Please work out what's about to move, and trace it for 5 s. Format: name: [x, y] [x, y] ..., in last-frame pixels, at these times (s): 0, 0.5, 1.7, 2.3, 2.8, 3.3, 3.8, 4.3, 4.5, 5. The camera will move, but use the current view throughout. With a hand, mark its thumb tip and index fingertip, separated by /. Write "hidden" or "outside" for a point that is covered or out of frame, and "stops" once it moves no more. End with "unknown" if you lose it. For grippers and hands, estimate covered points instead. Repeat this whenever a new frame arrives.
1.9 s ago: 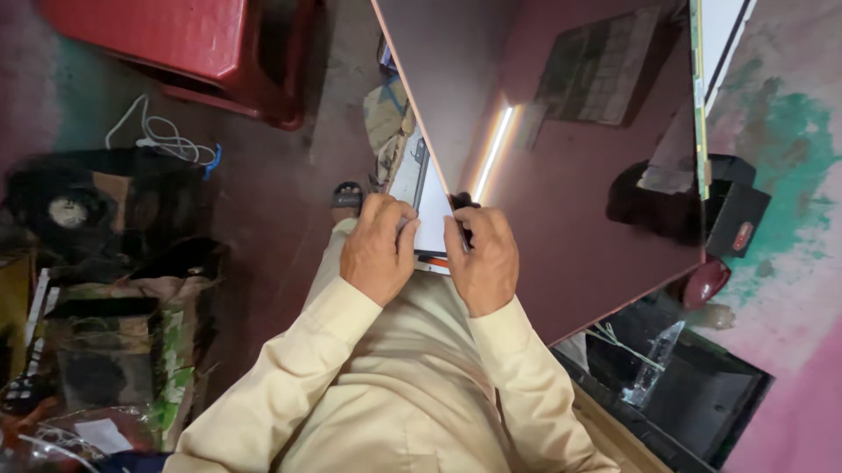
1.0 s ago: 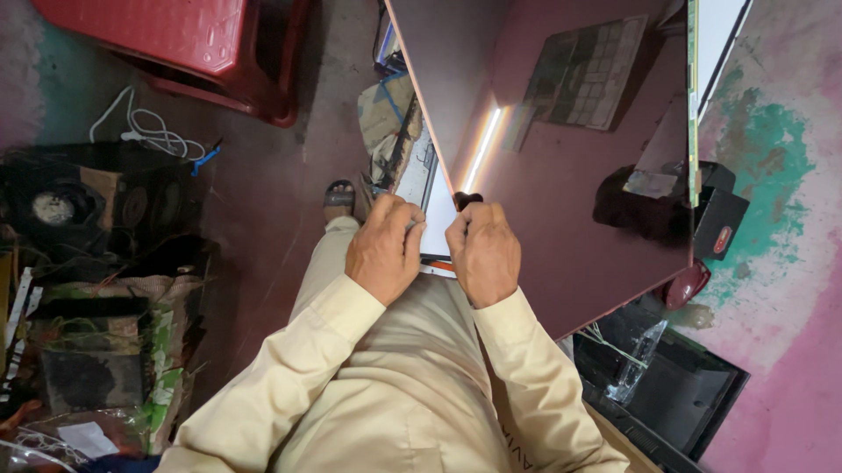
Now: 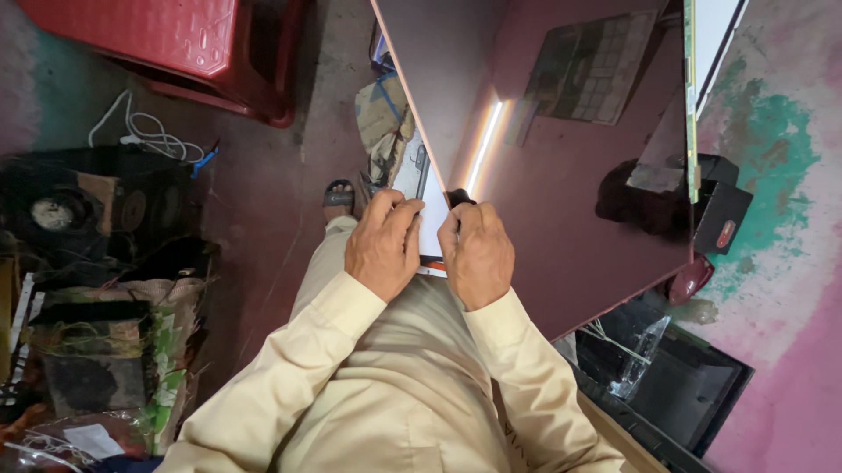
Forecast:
left hand: [419, 222]/[420, 204] [421, 219]/[424, 199] [446, 227]/[454, 204] [436, 227]/[434, 219] [427, 219]/[432, 201] [427, 227]/[433, 200] [336, 188]/[336, 175] [434, 248]/[445, 220] [432, 233]/[435, 222] [434, 242]/[430, 237]
right hand: [450, 219]/[455, 219] [450, 217]/[461, 217] [453, 223]/[463, 218] [438, 233]/[448, 210] [437, 233]/[443, 224] [438, 235]/[444, 223] [440, 231]/[448, 224] [445, 241]/[453, 236] [447, 245]/[455, 228] [435, 246]/[438, 220]

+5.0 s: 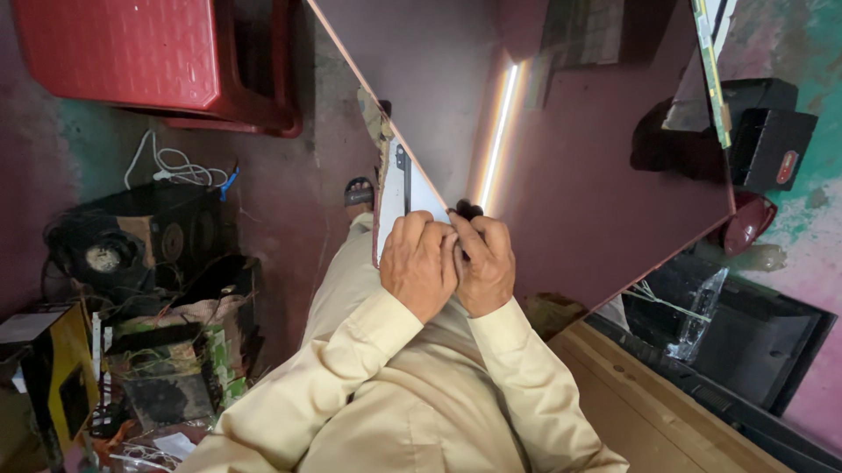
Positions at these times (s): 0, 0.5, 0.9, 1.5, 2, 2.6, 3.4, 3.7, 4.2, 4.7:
left hand: [451, 238]/[447, 234] [441, 253]/[446, 228] [452, 254]/[461, 225] [449, 243]/[445, 231] [456, 255]/[452, 240] [455, 258]/[455, 229] [452, 247]/[448, 240] [440, 261]/[444, 234] [456, 263]/[456, 233] [456, 257]/[450, 242]
right hand: [455, 241]/[453, 215] [463, 239]/[466, 228] [467, 249]/[472, 240] [455, 246]/[462, 224] [460, 247]/[462, 233] [466, 256]/[471, 247] [457, 250]/[456, 227] [461, 250]/[465, 237] [466, 256]/[470, 246] [460, 259]/[460, 236]

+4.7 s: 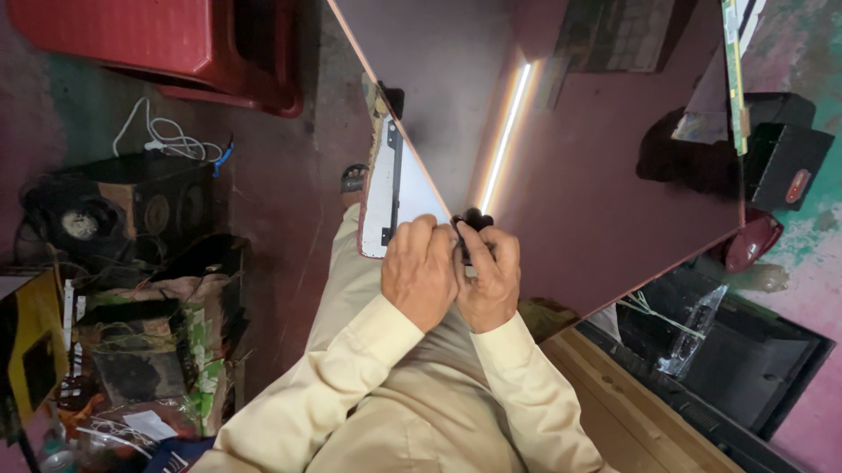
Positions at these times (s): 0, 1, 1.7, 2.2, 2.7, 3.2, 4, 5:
left hand: [453, 246]/[449, 230] [321, 227]/[290, 215] [338, 223]/[322, 209] [348, 229]/[336, 213] [334, 232]/[333, 210] [335, 239]/[335, 214] [409, 247]/[412, 221] [422, 239]/[434, 208]
right hand: [457, 249]/[460, 225] [461, 221]/[465, 213] [478, 225]/[484, 216] [467, 222]/[474, 214] [474, 229]/[481, 222] [466, 219]/[474, 214] [473, 228]/[482, 224] [460, 217]/[467, 215]

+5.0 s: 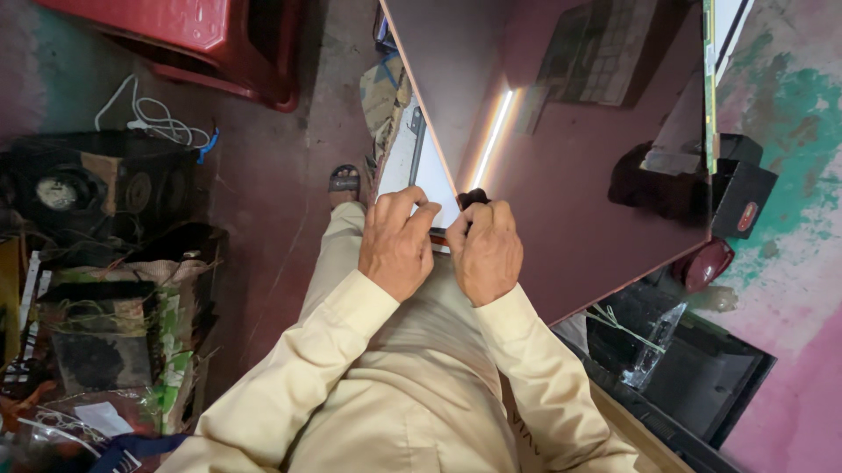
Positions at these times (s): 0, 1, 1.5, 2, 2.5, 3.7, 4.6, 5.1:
left hand: [423, 237]/[439, 206] [422, 236]/[440, 202] [438, 237]/[455, 207] [410, 222]/[420, 202] [415, 273]/[422, 258] [434, 232]/[457, 247] [431, 247]/[442, 249] [431, 270]/[444, 262]
right hand: [460, 219]/[468, 217] [457, 219]/[466, 220] [461, 230]/[472, 225] [445, 292]/[452, 295] [415, 313]/[415, 311] [455, 227]/[465, 221] [459, 262]/[473, 263] [452, 276]/[447, 270]

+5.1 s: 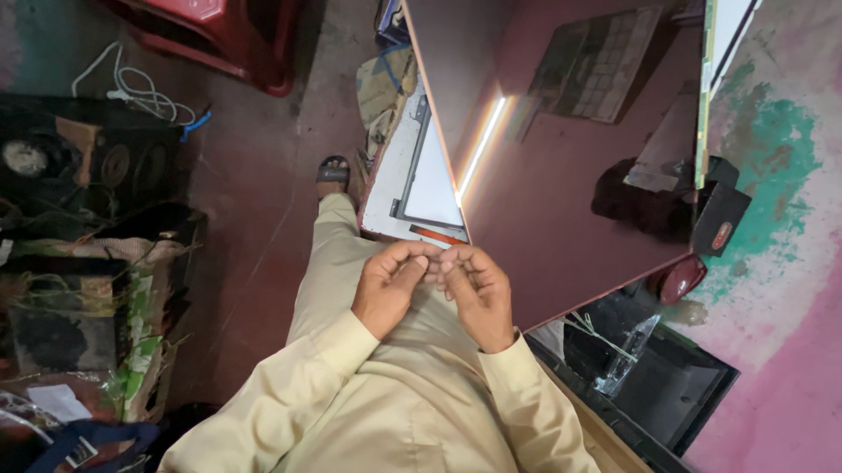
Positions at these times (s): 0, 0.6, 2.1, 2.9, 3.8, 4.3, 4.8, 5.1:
left hand: [424, 259]/[437, 252] [416, 267]/[416, 270] [433, 246]/[449, 215] [452, 230]/[455, 216] [449, 242]/[457, 214] [450, 238]/[453, 226] [445, 255]/[456, 235] [454, 250]/[462, 223]
right hand: [445, 266]/[440, 259] [437, 275]/[430, 268] [457, 221]/[470, 217] [472, 229]/[479, 211] [460, 243]/[467, 235] [468, 246]/[477, 219] [463, 245]/[464, 225] [467, 250]/[471, 241]

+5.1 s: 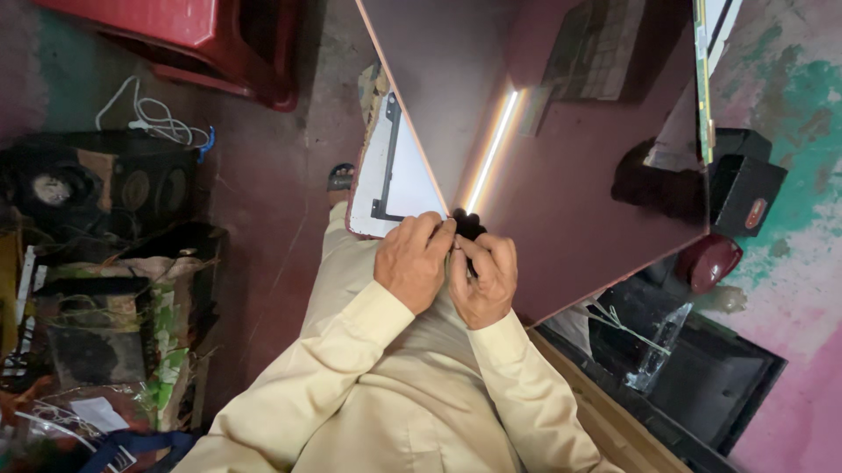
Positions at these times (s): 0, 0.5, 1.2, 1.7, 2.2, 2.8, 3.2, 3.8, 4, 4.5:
left hand: [446, 248]/[452, 220] [444, 244]/[444, 236] [431, 258]/[441, 230] [450, 255]/[451, 237] [449, 260]/[445, 252] [446, 261]/[453, 234] [450, 263]/[453, 239] [456, 271]/[453, 258] [456, 275]/[453, 264] [455, 270]/[459, 244]
right hand: [459, 247]/[460, 237] [459, 251]/[466, 226] [455, 251]/[458, 241] [459, 263]/[463, 249] [456, 258]/[452, 231] [459, 262]/[465, 255] [460, 272]/[465, 261] [461, 266]/[457, 241] [460, 269]/[462, 248] [464, 278]/[470, 269]

